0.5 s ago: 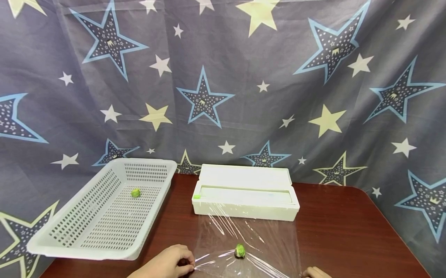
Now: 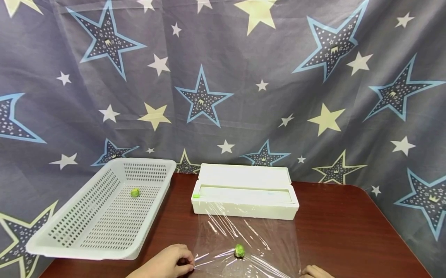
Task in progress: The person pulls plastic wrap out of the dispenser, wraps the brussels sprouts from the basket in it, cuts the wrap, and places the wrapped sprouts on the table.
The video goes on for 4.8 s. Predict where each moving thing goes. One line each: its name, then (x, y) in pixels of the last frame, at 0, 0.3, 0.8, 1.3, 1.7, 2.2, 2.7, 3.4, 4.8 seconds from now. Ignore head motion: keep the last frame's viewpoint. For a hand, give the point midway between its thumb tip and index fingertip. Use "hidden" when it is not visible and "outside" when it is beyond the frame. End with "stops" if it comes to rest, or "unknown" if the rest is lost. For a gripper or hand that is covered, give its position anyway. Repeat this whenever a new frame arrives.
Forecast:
clear plastic wrap sheet: (247, 246) (247, 244) (247, 240) (247, 236) (246, 234) (247, 233) (246, 230) (245, 229) (240, 227)
left hand: (189, 267) (189, 263) (192, 255) (195, 242) (197, 238) (198, 238) (197, 239) (196, 240) (193, 236)
right hand: (292, 277) outside (297, 270) (295, 256) (293, 249) (293, 250) (292, 250) stops

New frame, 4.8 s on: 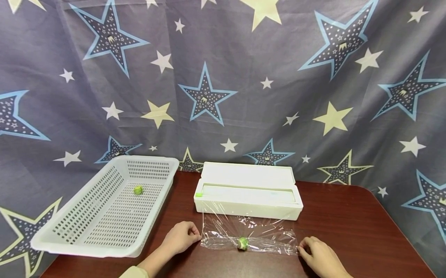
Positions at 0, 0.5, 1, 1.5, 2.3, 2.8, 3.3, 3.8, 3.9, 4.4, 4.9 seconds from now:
left hand: (195, 235) (191, 206) (199, 194) stops
right hand: (294, 248) (295, 248) (296, 243) (285, 231) (217, 199) (198, 192) (196, 193) (198, 194) (197, 194) (198, 194) (201, 195)

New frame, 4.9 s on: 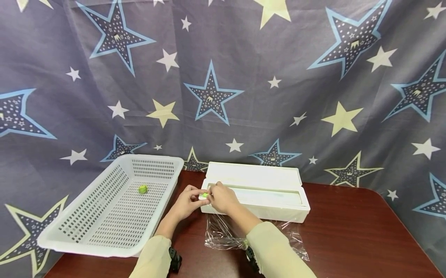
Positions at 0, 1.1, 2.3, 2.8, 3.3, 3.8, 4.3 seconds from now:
green sliding cutter tab: (205, 195) (209, 196) (241, 198) (251, 198) (257, 199) (275, 201) (281, 202)
right hand: (206, 196) (210, 196) (239, 199) (248, 200) (256, 200) (273, 201) (279, 203)

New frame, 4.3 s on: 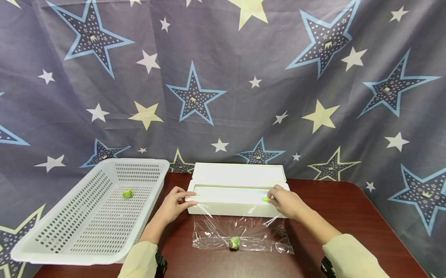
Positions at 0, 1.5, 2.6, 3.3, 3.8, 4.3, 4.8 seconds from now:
green sliding cutter tab: (266, 199) (282, 200) (288, 200) stops
right hand: (264, 200) (281, 200) (287, 200) (288, 201) (284, 210) (280, 208) (279, 208)

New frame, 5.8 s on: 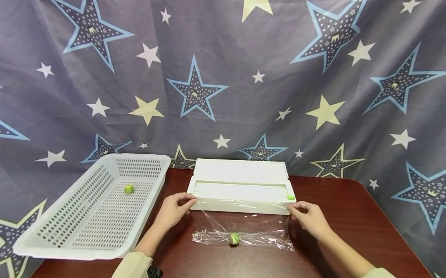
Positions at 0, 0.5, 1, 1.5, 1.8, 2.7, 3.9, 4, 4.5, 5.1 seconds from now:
clear plastic wrap sheet: (242, 225) (242, 229) (243, 231) (243, 238) (243, 239) (242, 247) stops
left hand: (193, 200) (192, 205) (190, 215) (188, 231) (186, 242) (187, 263) (186, 270) (189, 261) (210, 232) (223, 233)
right hand: (283, 207) (285, 214) (286, 221) (290, 235) (291, 241) (292, 255) (297, 263) (295, 258) (270, 232) (244, 230)

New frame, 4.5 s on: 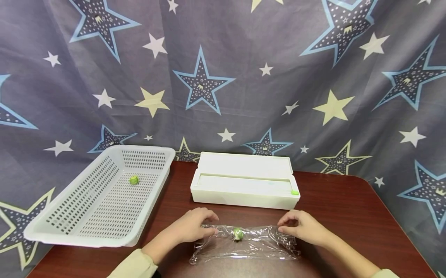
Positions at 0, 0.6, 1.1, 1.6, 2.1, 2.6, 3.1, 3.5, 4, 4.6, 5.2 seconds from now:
brussels sprout: (238, 234) (238, 234) (238, 234) (237, 234) (236, 235) (239, 229) (242, 207) (242, 221) (242, 237) (253, 234) (257, 235)
clear plastic wrap sheet: (246, 242) (246, 242) (244, 246) (243, 246) (242, 247) (243, 241) (245, 214) (247, 219) (245, 233) (254, 231) (258, 231)
left hand: (214, 225) (226, 226) (231, 230) (231, 233) (230, 235) (232, 229) (235, 208) (234, 220) (231, 235) (225, 237) (225, 237)
right hand: (274, 226) (248, 224) (236, 229) (235, 232) (235, 235) (237, 228) (240, 207) (242, 221) (247, 241) (261, 239) (274, 237)

